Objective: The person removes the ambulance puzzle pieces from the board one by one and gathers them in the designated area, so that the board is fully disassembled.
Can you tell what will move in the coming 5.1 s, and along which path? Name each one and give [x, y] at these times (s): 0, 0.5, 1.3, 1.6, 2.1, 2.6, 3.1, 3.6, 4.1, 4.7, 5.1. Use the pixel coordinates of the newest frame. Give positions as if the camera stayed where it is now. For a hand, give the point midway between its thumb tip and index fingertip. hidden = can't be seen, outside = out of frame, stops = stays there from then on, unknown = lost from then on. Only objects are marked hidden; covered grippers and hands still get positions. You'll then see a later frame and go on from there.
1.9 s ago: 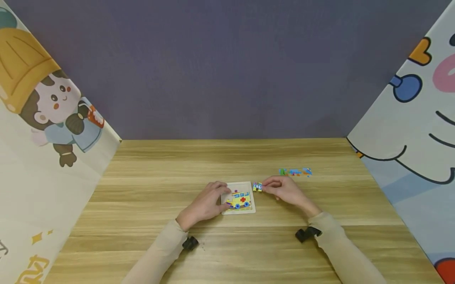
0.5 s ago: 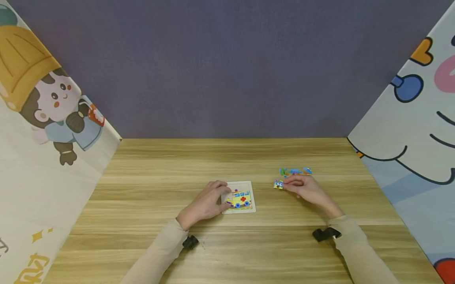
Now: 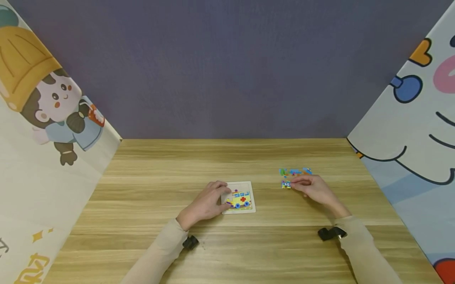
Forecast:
yellow puzzle piece with window and red siren: [236, 196] [236, 196] [236, 196] [236, 196] [236, 196] [236, 196] [236, 196] [236, 196] [237, 195] [240, 194] [245, 195]
right hand: [293, 185] [294, 186] [291, 185] [283, 187] [266, 194] [250, 196] [240, 198] [240, 197] [241, 195] [245, 193] [250, 193]

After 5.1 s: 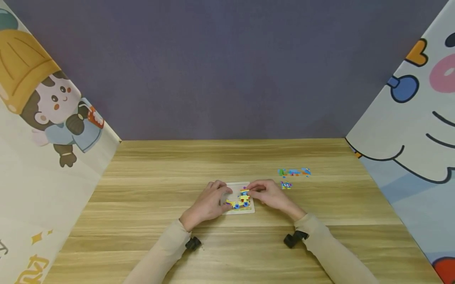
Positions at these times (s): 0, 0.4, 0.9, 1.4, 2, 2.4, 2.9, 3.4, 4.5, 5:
yellow puzzle piece with window and red siren: [245, 195] [249, 195] [257, 193] [269, 189] [279, 187] [286, 185] [294, 184] [299, 185] stops
right hand: [249, 193] [254, 193] [262, 191] [275, 187] [285, 184] [292, 181] [301, 179] [304, 181] [299, 179] [288, 181]

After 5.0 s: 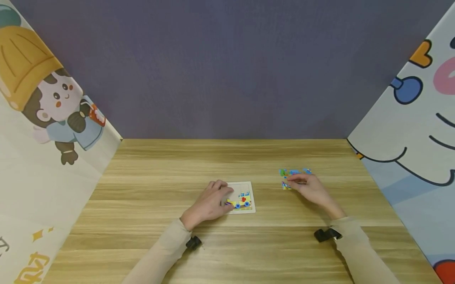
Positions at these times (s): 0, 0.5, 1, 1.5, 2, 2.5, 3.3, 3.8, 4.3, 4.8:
puzzle piece with windows and red cross: [246, 196] [246, 196] [246, 196] [245, 195] [246, 195] [246, 195] [253, 195] [258, 194] [264, 192] [273, 189]
right hand: [289, 182] [274, 188] [253, 195] [250, 196] [250, 197] [252, 194] [258, 192] [263, 191] [269, 189] [280, 186]

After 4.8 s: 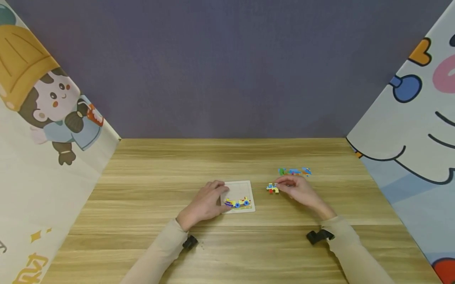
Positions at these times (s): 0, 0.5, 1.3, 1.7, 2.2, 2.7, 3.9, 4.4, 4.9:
puzzle piece with windows and red cross: [272, 189] [283, 186] [302, 184] [310, 184] stops
right hand: [279, 185] [290, 182] [309, 179] [317, 179] [319, 181] [318, 181] [270, 187] [257, 192] [243, 198]

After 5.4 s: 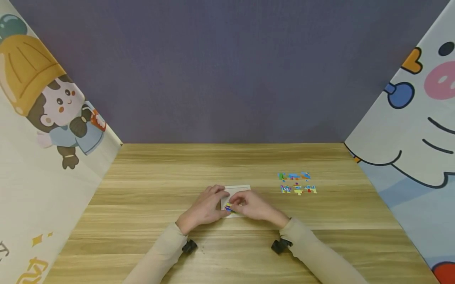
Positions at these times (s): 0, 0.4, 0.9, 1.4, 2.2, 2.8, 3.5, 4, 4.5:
yellow corner puzzle piece with blue bumper: [228, 208] [229, 208] [229, 207] [229, 207] [233, 207] [238, 207] [248, 205] [256, 205] [264, 204]
right hand: [232, 208] [229, 209] [230, 210] [229, 209] [234, 207] [240, 206] [252, 205] [260, 204] [268, 203]

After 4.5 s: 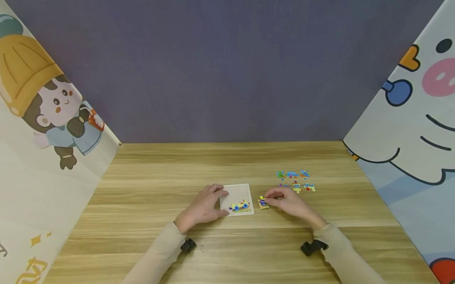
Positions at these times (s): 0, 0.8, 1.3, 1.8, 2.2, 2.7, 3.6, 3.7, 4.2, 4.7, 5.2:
yellow corner puzzle piece with blue bumper: [263, 203] [275, 201] [282, 201] [287, 201] [288, 200] [288, 200] [287, 203] hidden hidden hidden hidden
right hand: [267, 202] [279, 200] [286, 199] [291, 199] [293, 199] [292, 200] [282, 198] [281, 198] [274, 199] [267, 201] [259, 203]

